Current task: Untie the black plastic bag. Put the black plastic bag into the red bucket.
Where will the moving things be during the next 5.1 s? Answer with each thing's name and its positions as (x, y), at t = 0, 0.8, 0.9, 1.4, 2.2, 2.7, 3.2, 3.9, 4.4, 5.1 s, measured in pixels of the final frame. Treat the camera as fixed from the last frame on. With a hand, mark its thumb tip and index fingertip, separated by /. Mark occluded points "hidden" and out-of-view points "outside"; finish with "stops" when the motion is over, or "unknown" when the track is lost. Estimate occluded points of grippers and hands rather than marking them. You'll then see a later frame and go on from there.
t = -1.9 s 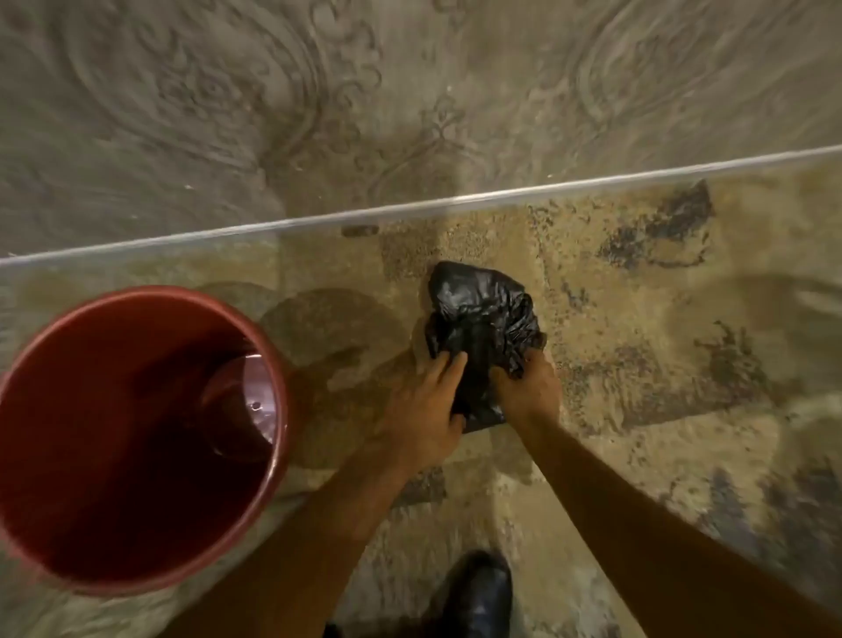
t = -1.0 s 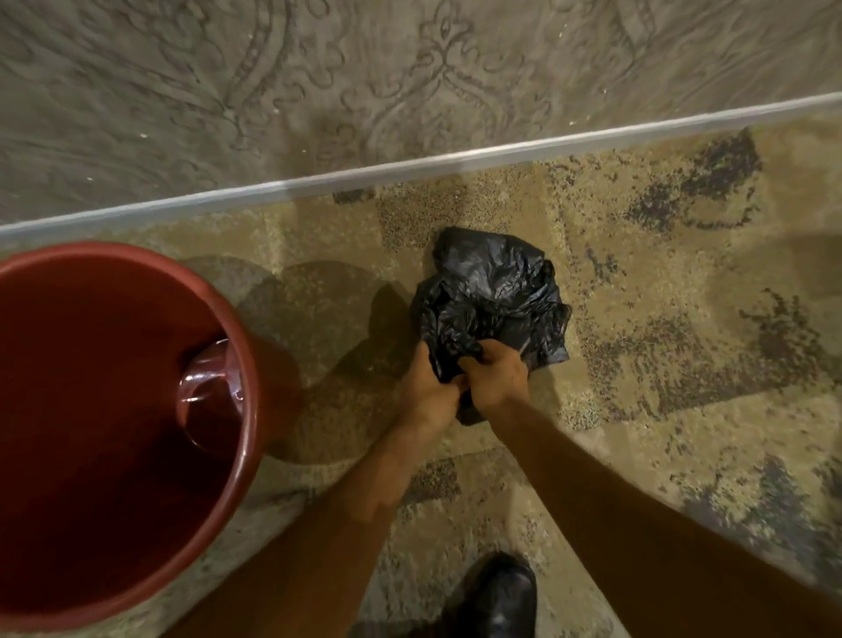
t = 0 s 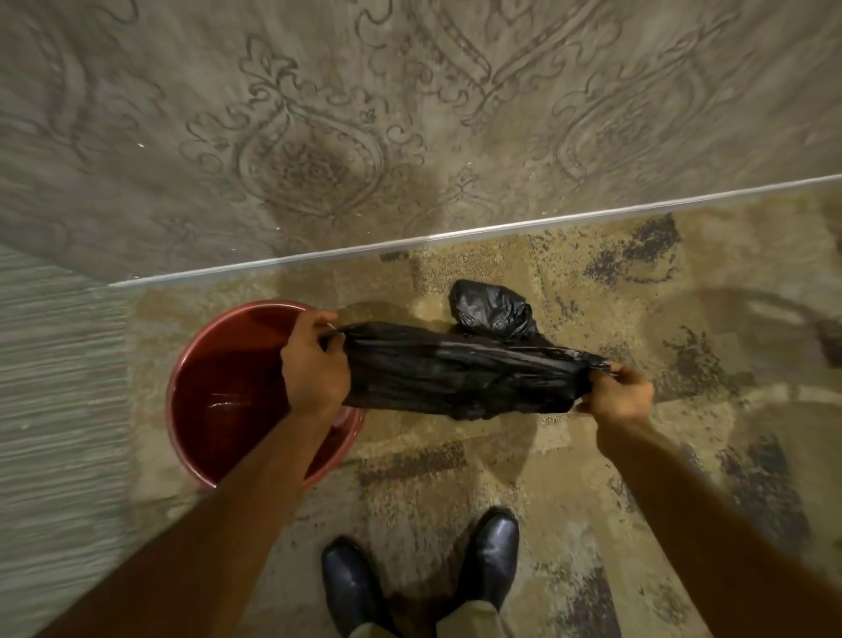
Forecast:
black plastic bag: (463, 375) (473, 417) (478, 416) (416, 378) (416, 379) (460, 462) (414, 452) (390, 442) (266, 405) (221, 458)
left hand: (339, 333)/(339, 322) (460, 407)/(459, 357) (441, 385)/(443, 354) (421, 312)/(426, 313) (273, 293)/(355, 320) (403, 476)/(419, 446) (354, 385)/(386, 467) (294, 382)/(346, 370) (134, 379)/(155, 298) (94, 474)/(123, 402)
right hand: (593, 382)/(594, 371) (497, 371)/(492, 369) (533, 352)/(525, 348) (438, 405)/(453, 373) (502, 510)/(502, 501) (566, 460)/(568, 433) (397, 468)/(396, 464) (502, 461)/(483, 444) (424, 507)/(405, 419) (339, 462)/(317, 427)

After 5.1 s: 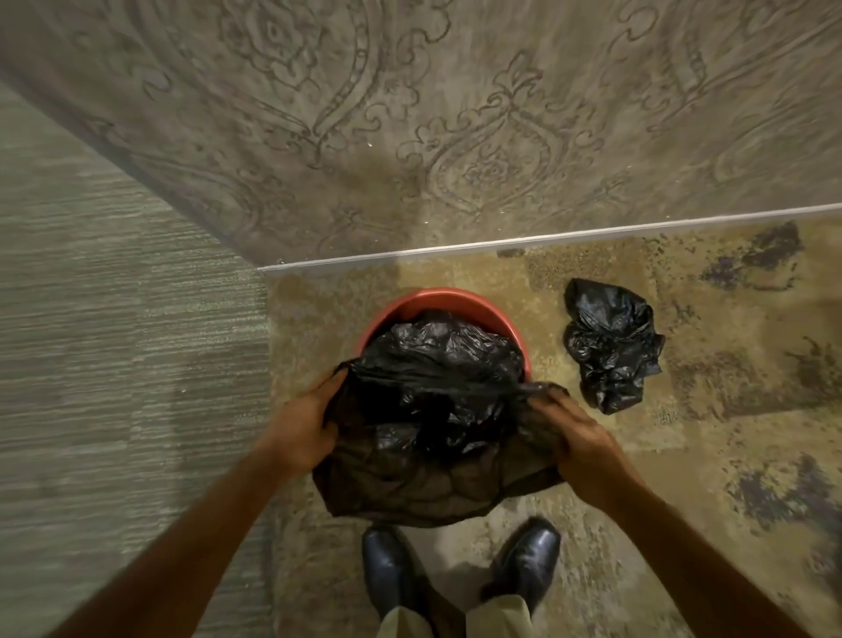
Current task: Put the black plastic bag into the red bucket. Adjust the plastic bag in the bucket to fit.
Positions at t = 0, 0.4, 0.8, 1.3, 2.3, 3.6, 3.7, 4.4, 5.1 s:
black plastic bag: (441, 421) (447, 372) (446, 338) (440, 367) (449, 395) (450, 377) (448, 372) (455, 379) (452, 371)
left hand: (331, 427)/(348, 367) (365, 356)/(372, 302) (358, 329)/(369, 285) (359, 399)/(348, 356) (405, 459)/(394, 451) (430, 413)/(416, 382) (435, 388)/(431, 376) (430, 399)/(421, 376) (441, 419)/(433, 405)
right hand: (550, 432)/(526, 399) (535, 377)/(532, 322) (526, 330)/(516, 280) (526, 376)/(543, 343) (528, 427)/(516, 425) (453, 411)/(455, 397) (445, 392)/(444, 379) (452, 424)/(460, 407) (441, 400)/(446, 406)

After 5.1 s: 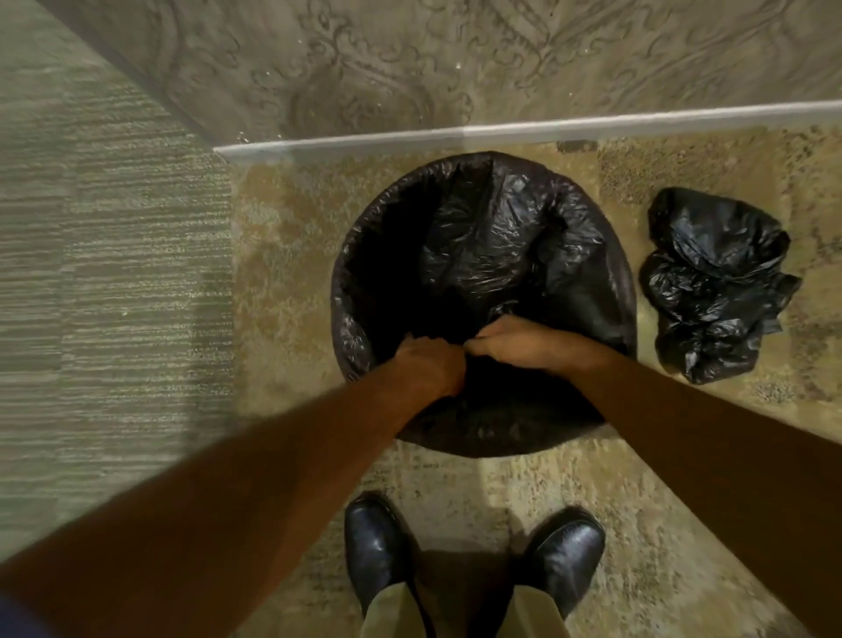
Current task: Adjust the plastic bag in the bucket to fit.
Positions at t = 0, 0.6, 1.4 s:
left hand: (459, 375)/(449, 353) (497, 379)/(456, 353) (355, 289)/(321, 212)
right hand: (462, 348)/(468, 357) (488, 269)/(489, 252) (626, 306)/(665, 257)

